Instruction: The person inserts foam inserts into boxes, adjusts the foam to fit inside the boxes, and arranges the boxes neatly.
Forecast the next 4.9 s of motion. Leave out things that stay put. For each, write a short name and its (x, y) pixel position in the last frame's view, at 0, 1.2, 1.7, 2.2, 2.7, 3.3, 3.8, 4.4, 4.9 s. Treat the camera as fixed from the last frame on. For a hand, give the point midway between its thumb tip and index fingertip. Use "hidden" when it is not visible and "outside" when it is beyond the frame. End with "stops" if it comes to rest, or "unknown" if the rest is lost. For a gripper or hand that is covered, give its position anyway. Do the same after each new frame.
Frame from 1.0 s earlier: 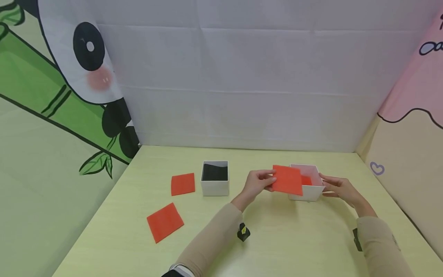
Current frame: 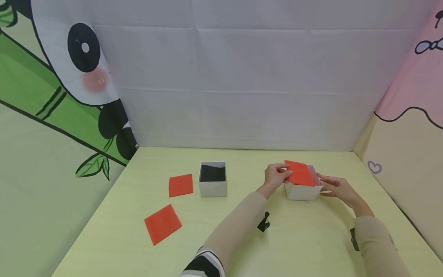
left hand: (285, 169) (289, 172) (292, 172) (300, 181) (303, 185) (304, 186) (299, 178) (294, 178) (287, 183)

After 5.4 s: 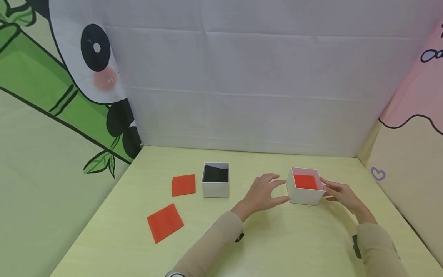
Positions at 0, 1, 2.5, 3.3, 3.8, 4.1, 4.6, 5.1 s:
left hand: (280, 190) (256, 191) (179, 201) (164, 215) (160, 223) (160, 223) (155, 215) (158, 214)
right hand: (315, 183) (316, 183) (313, 186) (314, 186) (313, 187) (314, 187) (313, 187) (311, 192)

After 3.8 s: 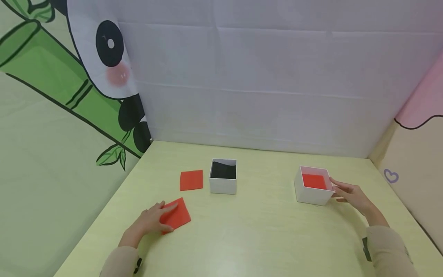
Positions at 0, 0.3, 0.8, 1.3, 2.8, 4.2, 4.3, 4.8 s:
red foam square: (173, 215) (173, 215) (172, 217) (175, 215) (217, 210) (255, 209) (258, 208) (271, 200)
left hand: (169, 216) (169, 216) (164, 208) (167, 207) (204, 208) (240, 204) (243, 202) (254, 195)

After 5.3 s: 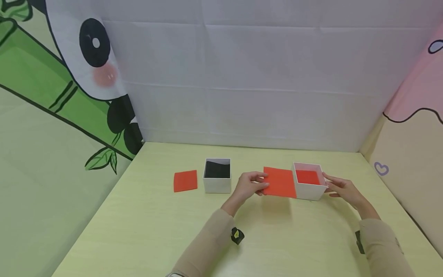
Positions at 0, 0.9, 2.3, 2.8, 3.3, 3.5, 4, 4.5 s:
red foam square: (280, 182) (300, 171) (309, 172) (308, 172) (308, 173) (308, 173) stops
left hand: (263, 180) (282, 170) (293, 170) (294, 172) (299, 174) (305, 172) (302, 173) (303, 180)

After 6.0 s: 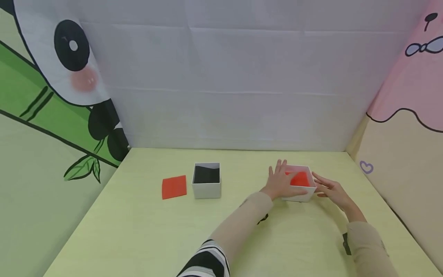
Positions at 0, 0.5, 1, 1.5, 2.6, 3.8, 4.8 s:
left hand: (296, 180) (290, 180) (281, 185) (271, 189) (240, 203) (193, 206) (165, 185)

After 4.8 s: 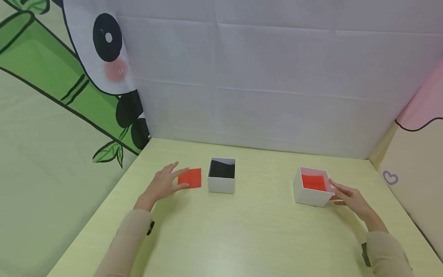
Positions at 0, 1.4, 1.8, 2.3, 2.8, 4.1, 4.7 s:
red foam square: (190, 178) (190, 178) (189, 178) (186, 182) (182, 182) (183, 191) (188, 194)
left hand: (182, 177) (186, 175) (185, 175) (177, 176) (174, 173) (172, 184) (176, 192)

